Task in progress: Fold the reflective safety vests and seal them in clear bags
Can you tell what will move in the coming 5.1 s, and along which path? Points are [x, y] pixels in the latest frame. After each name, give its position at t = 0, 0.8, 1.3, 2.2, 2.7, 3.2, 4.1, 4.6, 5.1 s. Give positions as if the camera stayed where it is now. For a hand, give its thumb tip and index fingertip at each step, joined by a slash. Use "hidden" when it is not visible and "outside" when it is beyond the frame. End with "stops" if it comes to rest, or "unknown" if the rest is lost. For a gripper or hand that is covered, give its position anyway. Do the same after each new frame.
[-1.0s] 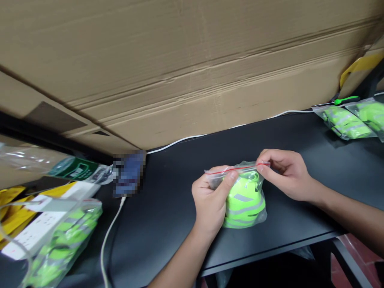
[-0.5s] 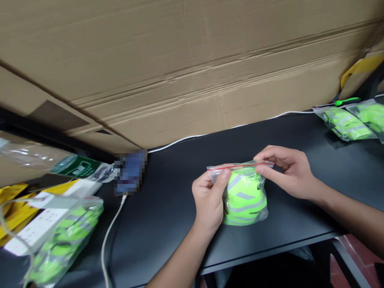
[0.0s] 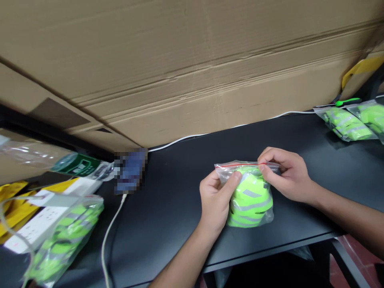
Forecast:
bagged neon safety vest: [250, 196] [247, 197] [247, 197] [246, 197] [249, 198] [252, 197] [255, 201] stops
left hand: [241, 172]/[241, 166] [231, 170]/[236, 168] [224, 170]/[224, 171] [230, 170]/[234, 170] [234, 170]/[237, 170] [246, 173]/[244, 172] stops
right hand: [260, 167]/[262, 172] [256, 168]/[256, 174] [257, 169]/[256, 174] [256, 169]/[256, 176] [254, 172]/[254, 175] [257, 172]/[257, 176] stops

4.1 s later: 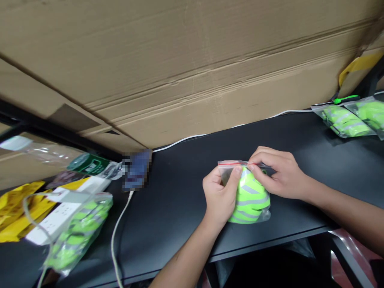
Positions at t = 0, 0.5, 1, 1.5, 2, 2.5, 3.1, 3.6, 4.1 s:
bagged neon safety vest: [250, 194] [249, 195] [250, 195] [251, 195] [251, 195] [251, 194] [246, 194] [257, 196] [263, 192]
right hand: [252, 167]/[251, 172] [252, 167]/[249, 171] [252, 169]/[252, 172] [252, 169]/[251, 173] [252, 170]/[252, 174] [251, 168]/[252, 171] [252, 170]/[251, 173] [266, 168]/[268, 167] [265, 157]/[285, 157]

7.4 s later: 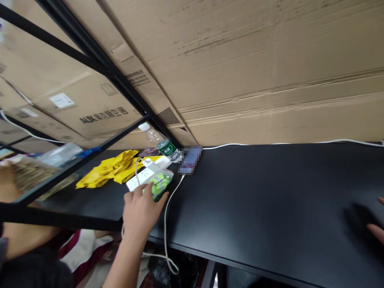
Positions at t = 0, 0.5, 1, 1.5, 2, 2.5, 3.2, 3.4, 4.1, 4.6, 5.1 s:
neon reflective strap vest: [157, 184] [181, 167] [279, 169] [274, 174] [274, 178] [279, 179] [276, 176] [275, 177] [284, 181] [282, 183] [287, 178]
clear zip bag: [159, 182] [181, 165] [281, 170] [274, 175] [275, 180] [279, 181] [279, 176] [278, 177] [285, 182] [284, 185] [285, 180]
left hand: [163, 189]/[154, 183] [179, 184]/[179, 182] [281, 179]/[284, 180] [297, 192]/[298, 181] [292, 197]/[297, 180] [291, 196]/[303, 187] [283, 196]/[271, 158] [283, 194]/[278, 164] [281, 188]/[278, 165] [278, 183]/[271, 168] [274, 171]/[270, 166]

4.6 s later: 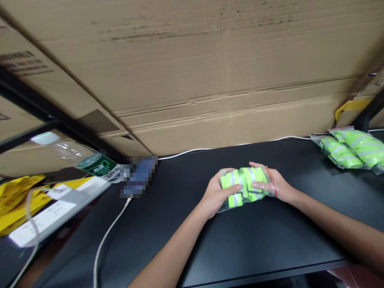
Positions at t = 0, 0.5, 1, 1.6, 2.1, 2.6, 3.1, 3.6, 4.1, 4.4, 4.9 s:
neon reflective strap vest: [245, 186] [246, 181] [252, 182] [258, 172] [252, 183] [248, 185] [253, 180] [253, 180] [250, 186] [251, 191] [255, 196]
clear zip bag: [248, 186] [248, 182] [252, 181] [206, 167] [198, 181] [186, 180] stops
left hand: [242, 186]/[236, 172] [236, 175]/[233, 170] [229, 168]/[234, 182] [182, 156]/[194, 169] [211, 170]/[207, 157] [229, 189]/[231, 169] [240, 168]/[233, 155] [241, 184]/[239, 172] [239, 207]/[242, 203] [235, 216]/[239, 208] [242, 219]/[247, 213]
right hand: [252, 185]/[248, 165] [247, 194]/[244, 163] [250, 184]/[248, 162] [263, 173]/[261, 168] [255, 186]/[258, 175] [262, 203]/[249, 171] [252, 158]/[251, 158] [263, 172]/[265, 169] [264, 202]/[264, 196] [280, 209]/[271, 199] [270, 216]/[275, 212]

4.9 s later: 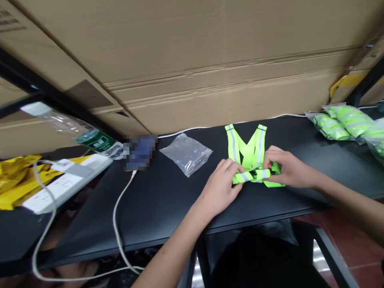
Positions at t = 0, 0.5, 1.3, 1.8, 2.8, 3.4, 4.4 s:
neon reflective strap vest: [251, 162] [254, 174] [253, 169] [255, 170] [258, 171] [256, 171] [253, 179]
left hand: [239, 181]/[244, 176] [250, 207]/[248, 190] [245, 195]/[245, 189] [248, 202]/[251, 196] [228, 197]/[207, 173] [205, 192]/[206, 185] [203, 201]/[201, 194]
right hand: [263, 177]/[268, 173] [279, 199]/[275, 168] [261, 197]/[263, 186] [275, 203]/[273, 183] [305, 172]/[311, 169] [311, 177]/[317, 163] [273, 207]/[267, 170]

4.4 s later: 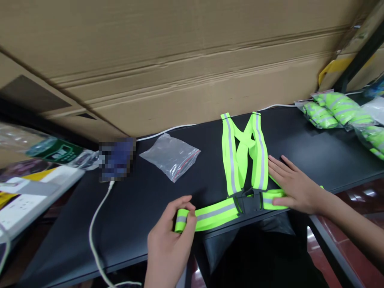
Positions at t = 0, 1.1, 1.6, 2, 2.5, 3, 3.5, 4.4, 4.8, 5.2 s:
neon reflective strap vest: [246, 178] [237, 161] [240, 163] [242, 165] [244, 164] [242, 165] [244, 166] [245, 161] stops
clear zip bag: [170, 156] [170, 156] [170, 156] [170, 156] [170, 156] [170, 156] [170, 156] [170, 156] [166, 156] [162, 168]
left hand: [193, 208]/[191, 200] [240, 168]/[237, 160] [245, 201]/[233, 174] [225, 207]/[224, 190] [222, 213]/[211, 194] [204, 229]/[204, 210] [197, 228]/[199, 216] [262, 218]/[250, 177] [182, 181]/[177, 172] [221, 202]/[219, 187]
right hand: [268, 204]/[260, 166] [241, 164]/[233, 151] [249, 190]/[242, 168] [257, 195]/[255, 187] [261, 200]/[259, 187] [261, 200]/[261, 185] [262, 198]/[260, 186] [259, 193]/[247, 172] [261, 192]/[256, 171] [264, 199]/[255, 184]

